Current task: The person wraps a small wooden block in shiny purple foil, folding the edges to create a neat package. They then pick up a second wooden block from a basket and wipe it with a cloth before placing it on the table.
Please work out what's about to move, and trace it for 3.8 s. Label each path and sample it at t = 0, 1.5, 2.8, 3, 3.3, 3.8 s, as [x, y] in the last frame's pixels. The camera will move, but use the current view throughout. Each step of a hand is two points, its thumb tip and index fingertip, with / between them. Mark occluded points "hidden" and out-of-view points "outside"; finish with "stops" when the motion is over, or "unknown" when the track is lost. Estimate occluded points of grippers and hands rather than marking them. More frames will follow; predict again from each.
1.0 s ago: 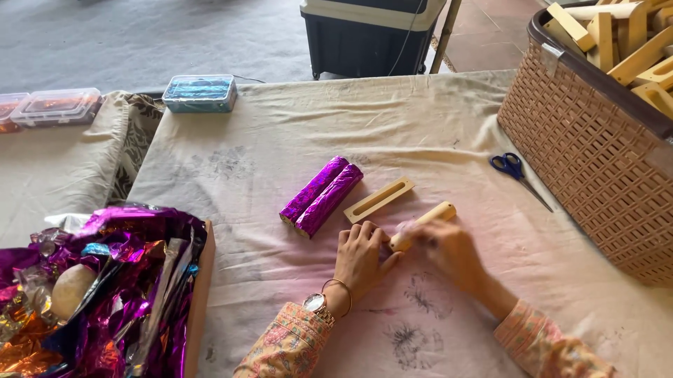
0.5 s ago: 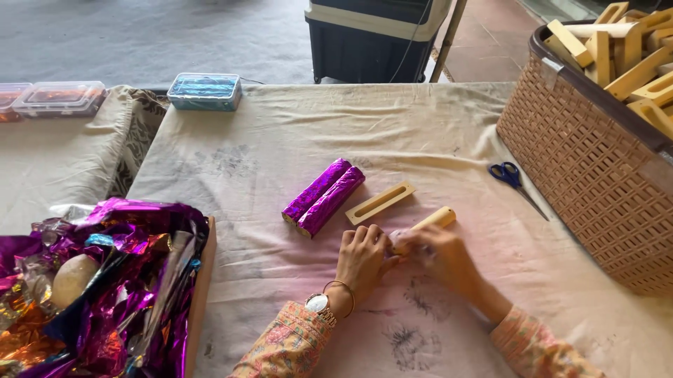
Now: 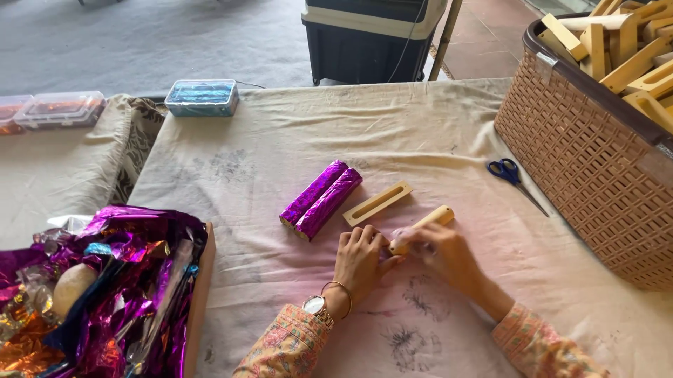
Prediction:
small pale pink cloth: [403, 237] [417, 239] [426, 228] [455, 206] [516, 200] [507, 205]
left hand: [400, 260]/[384, 243] [404, 258]/[386, 245] [401, 256]/[384, 248] [400, 256]/[383, 248] [399, 253]/[381, 244] [356, 231]/[361, 214]
right hand: [413, 242]/[406, 235] [412, 240]/[407, 229] [428, 237]/[417, 230] [460, 218]/[453, 212] [461, 211]/[459, 192] [434, 241]/[434, 216]

